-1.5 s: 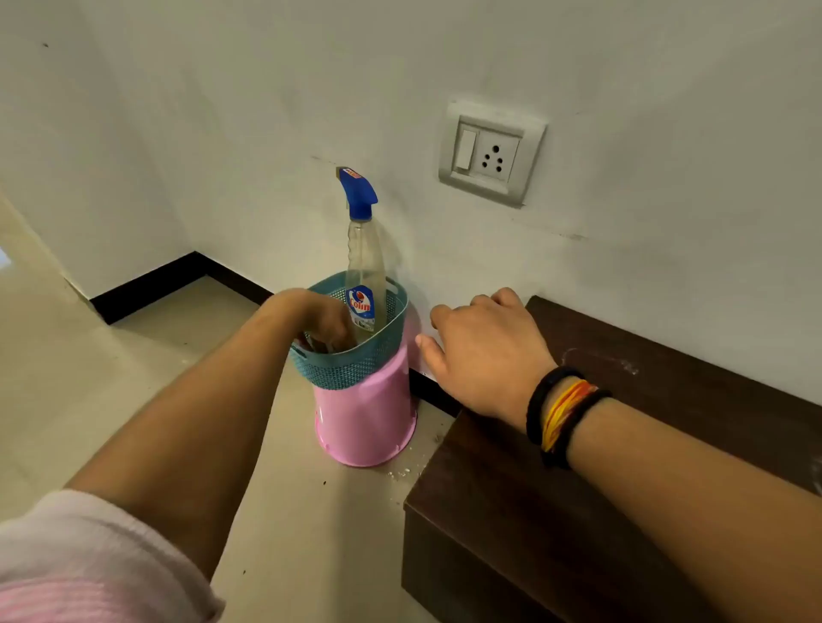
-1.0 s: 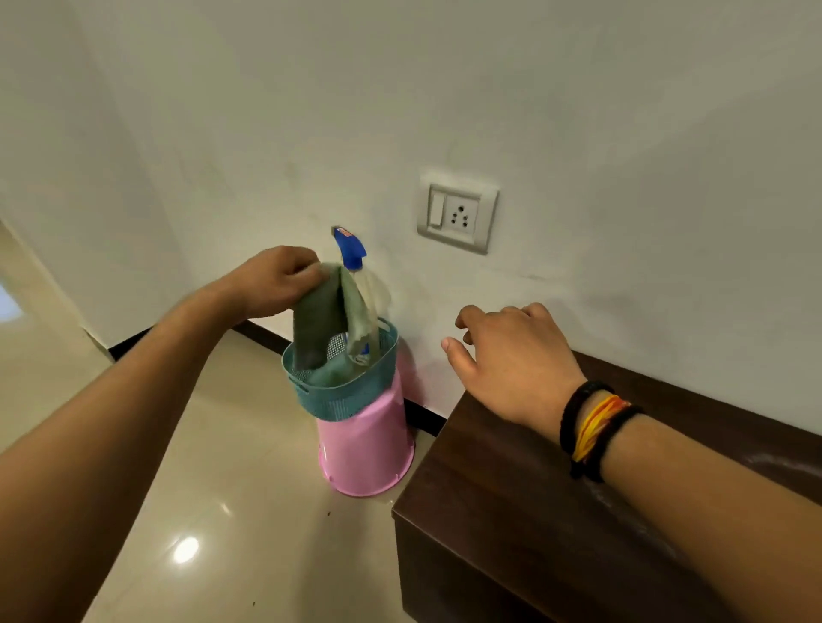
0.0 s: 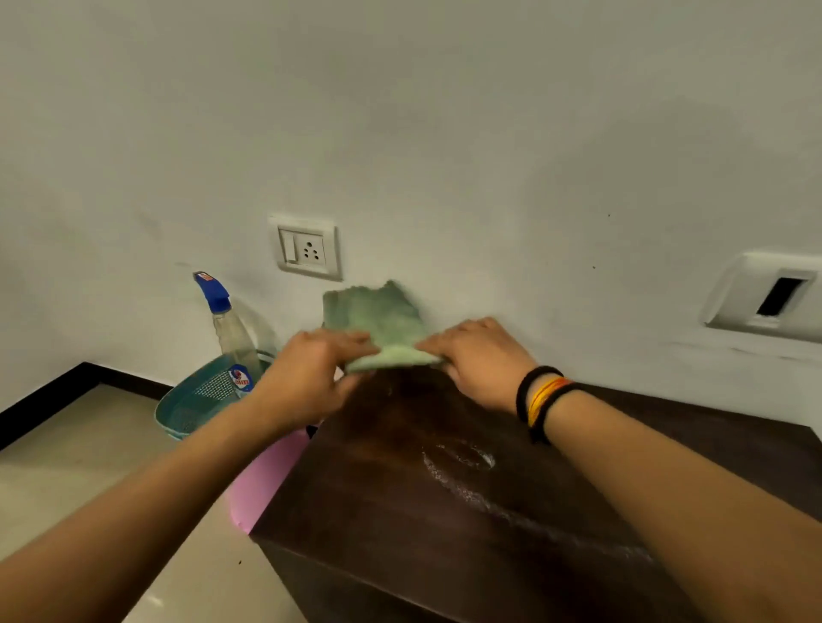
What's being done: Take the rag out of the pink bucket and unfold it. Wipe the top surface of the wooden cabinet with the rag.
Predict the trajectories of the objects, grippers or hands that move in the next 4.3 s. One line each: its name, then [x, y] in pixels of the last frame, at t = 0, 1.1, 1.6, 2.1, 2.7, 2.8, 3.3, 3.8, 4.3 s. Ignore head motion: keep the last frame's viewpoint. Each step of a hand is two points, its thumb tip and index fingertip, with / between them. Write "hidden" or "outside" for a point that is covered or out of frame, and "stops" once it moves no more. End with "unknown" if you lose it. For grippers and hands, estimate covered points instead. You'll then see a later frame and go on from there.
light green rag: [381, 328] [429, 392] [395, 377] [410, 424] [399, 444] [430, 453] [372, 456] [449, 495] [432, 463]
left hand: [372, 372]/[381, 350] [443, 406]/[445, 371] [413, 382]/[406, 354] [437, 436]/[436, 395] [423, 461]/[415, 412] [454, 469]/[452, 419] [392, 471]/[383, 420] [474, 529]/[480, 466] [457, 488]/[456, 434]
right hand: [440, 354]/[415, 344] [463, 427]/[481, 369] [461, 429]/[480, 371] [466, 419]/[478, 371] [472, 427]/[477, 385] [470, 428]/[476, 387] [484, 476]/[488, 418] [493, 490]/[492, 431] [507, 499]/[503, 436]

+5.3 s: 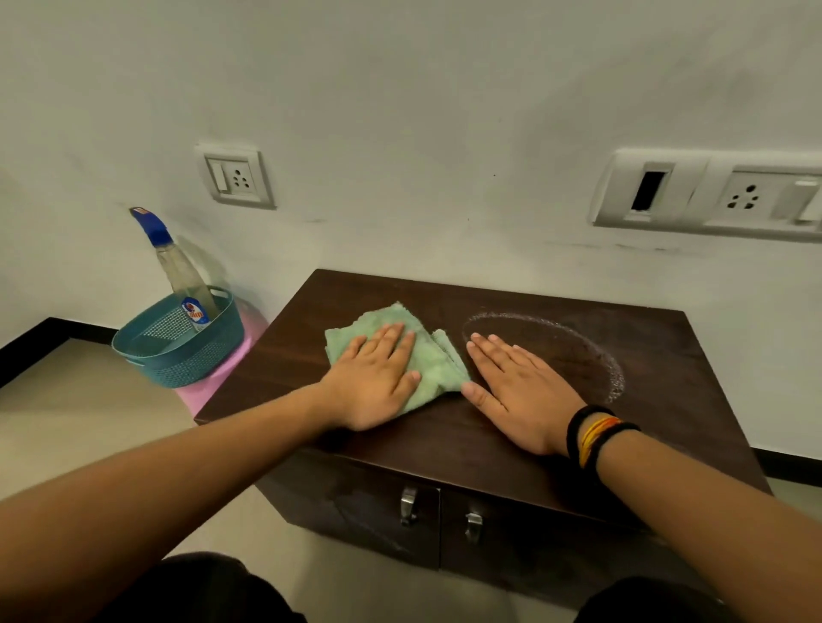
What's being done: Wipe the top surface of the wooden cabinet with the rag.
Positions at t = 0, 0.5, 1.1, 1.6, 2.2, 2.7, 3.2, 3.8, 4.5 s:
light green rag: [401, 353] [429, 377] [440, 361] [477, 329] [479, 339] [519, 324] [515, 323] [545, 339] [557, 337]
left hand: [416, 369]/[411, 328] [444, 395]/[450, 351] [454, 379]/[452, 337] [496, 341]/[497, 308] [501, 353]/[501, 319] [545, 335]/[547, 307] [532, 327]/[528, 300] [575, 353]/[577, 321] [588, 349]/[582, 317]
right hand: [467, 381]/[468, 338] [494, 379]/[489, 334] [513, 373]/[511, 330] [516, 368]/[517, 326] [527, 364]/[528, 321] [558, 360]/[561, 321] [580, 358]/[579, 327] [584, 357]/[591, 321] [629, 363]/[634, 328]

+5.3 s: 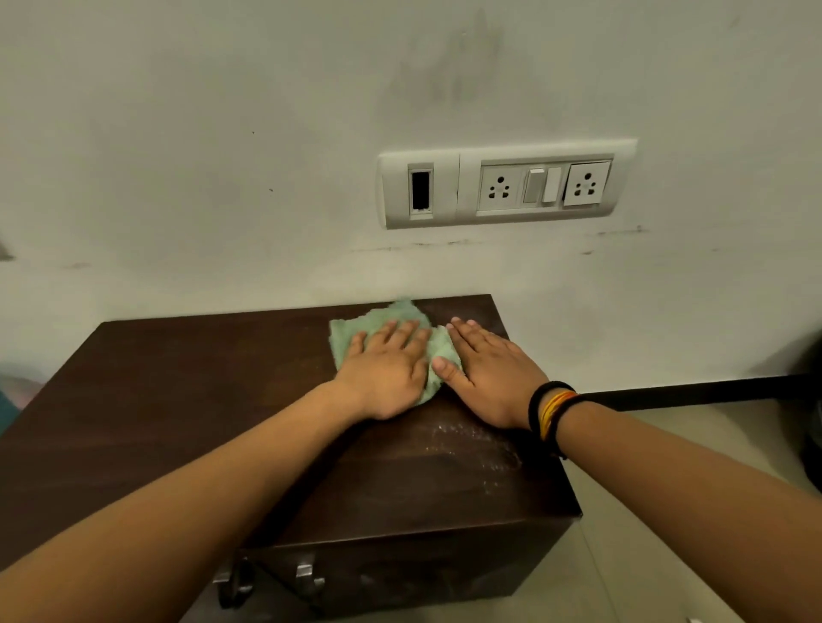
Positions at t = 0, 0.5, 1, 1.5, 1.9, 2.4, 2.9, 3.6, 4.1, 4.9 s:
light green rag: [396, 344] [429, 339] [428, 330] [451, 364] [471, 393] [488, 371] [488, 426] [236, 454] outside outside
left hand: [425, 355]/[426, 321] [458, 348]/[462, 317] [450, 338]/[447, 306] [488, 382]/[483, 336] [506, 414]/[501, 360] [525, 385]/[522, 344] [522, 443]/[513, 386] [257, 464]/[261, 400] [21, 501]/[20, 449] outside
right hand: [436, 357]/[448, 319] [458, 350]/[469, 319] [480, 352]/[488, 323] [506, 354]/[505, 332] [527, 340]/[507, 329] [558, 355]/[502, 350] [568, 376]/[498, 376] [482, 400]/[512, 355] [330, 442]/[342, 379] [28, 572]/[32, 490]

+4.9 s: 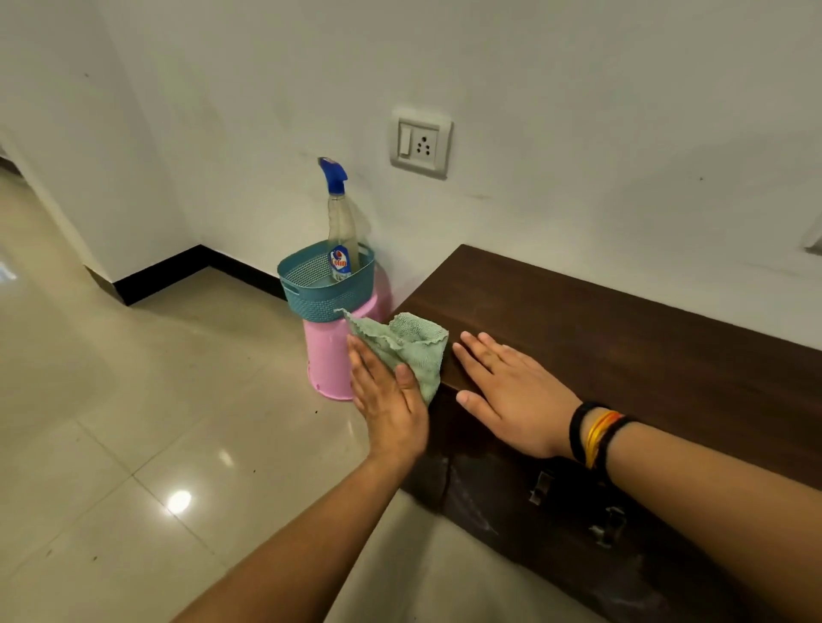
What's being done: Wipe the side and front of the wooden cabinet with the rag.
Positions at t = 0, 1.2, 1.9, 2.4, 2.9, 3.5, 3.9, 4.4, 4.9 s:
light green rag: [405, 349] [390, 369] [388, 394] [415, 426] [388, 421] [403, 425] [395, 427] [453, 467] [432, 463]
left hand: [400, 361]/[358, 337] [398, 375]/[360, 360] [398, 395]/[360, 389] [421, 426]/[392, 417] [383, 419]/[360, 417] [394, 429]/[373, 420] [394, 437]/[372, 426] [467, 474]/[429, 457] [427, 465]/[408, 456]
right hand: [457, 386]/[455, 336] [441, 393]/[413, 346] stops

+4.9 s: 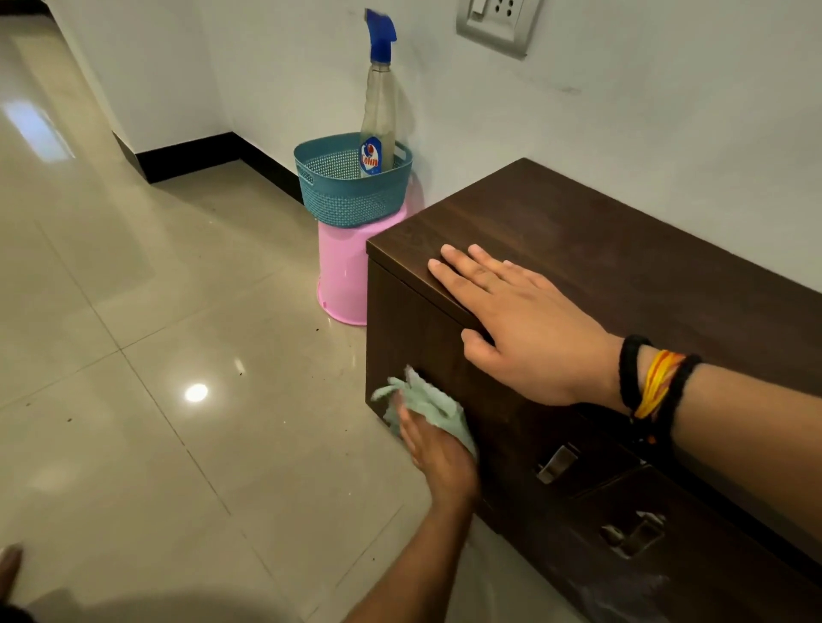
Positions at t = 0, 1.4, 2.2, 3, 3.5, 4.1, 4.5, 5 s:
light green rag: [426, 407] [424, 392] [451, 463] [545, 525] [579, 552] [745, 606] [684, 607] outside
left hand: [420, 408]/[401, 394] [447, 394]/[394, 378] [434, 460]/[422, 458] [556, 564]/[581, 534] [595, 581]/[625, 568] outside outside outside
right hand: [460, 325]/[430, 251] [461, 326]/[432, 253] [464, 324]/[441, 256] [541, 376]/[510, 306] [658, 456]/[609, 384] outside/[815, 521] outside outside

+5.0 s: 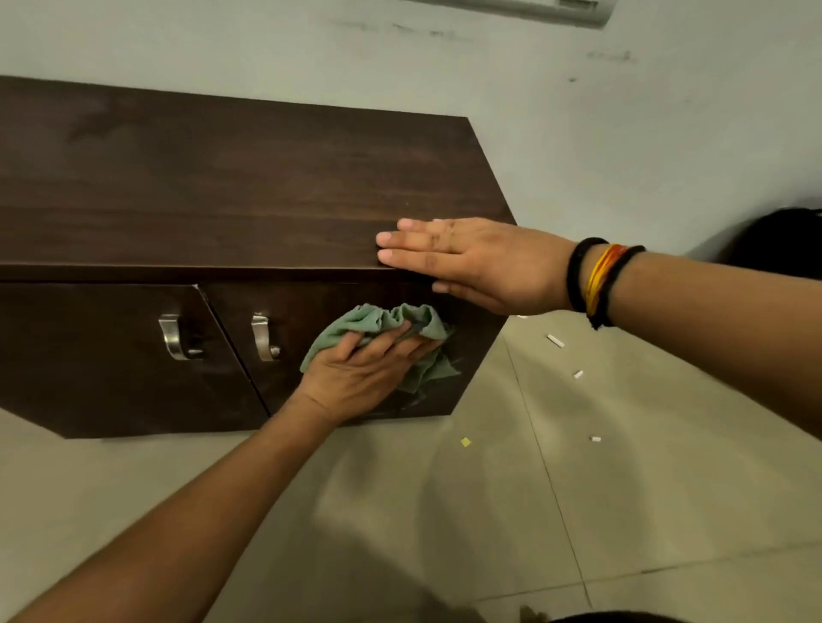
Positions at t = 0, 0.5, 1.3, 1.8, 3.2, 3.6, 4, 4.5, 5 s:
light green rag: [385, 340] [439, 335] [429, 366] [356, 406] [362, 357] [286, 358] [203, 359] [89, 360] [95, 338]
left hand: [405, 363]/[435, 335] [450, 384]/[494, 358] [417, 404]/[462, 387] [331, 417]/[375, 409] [384, 358]/[351, 326] unknown
right hand: [434, 278]/[382, 245] [434, 277]/[381, 247] [431, 280]/[380, 246] [432, 281]/[380, 246] [382, 287]/[328, 238] [332, 287]/[273, 235] [330, 286]/[274, 235] [251, 290]/[219, 221] [199, 312]/[139, 240]

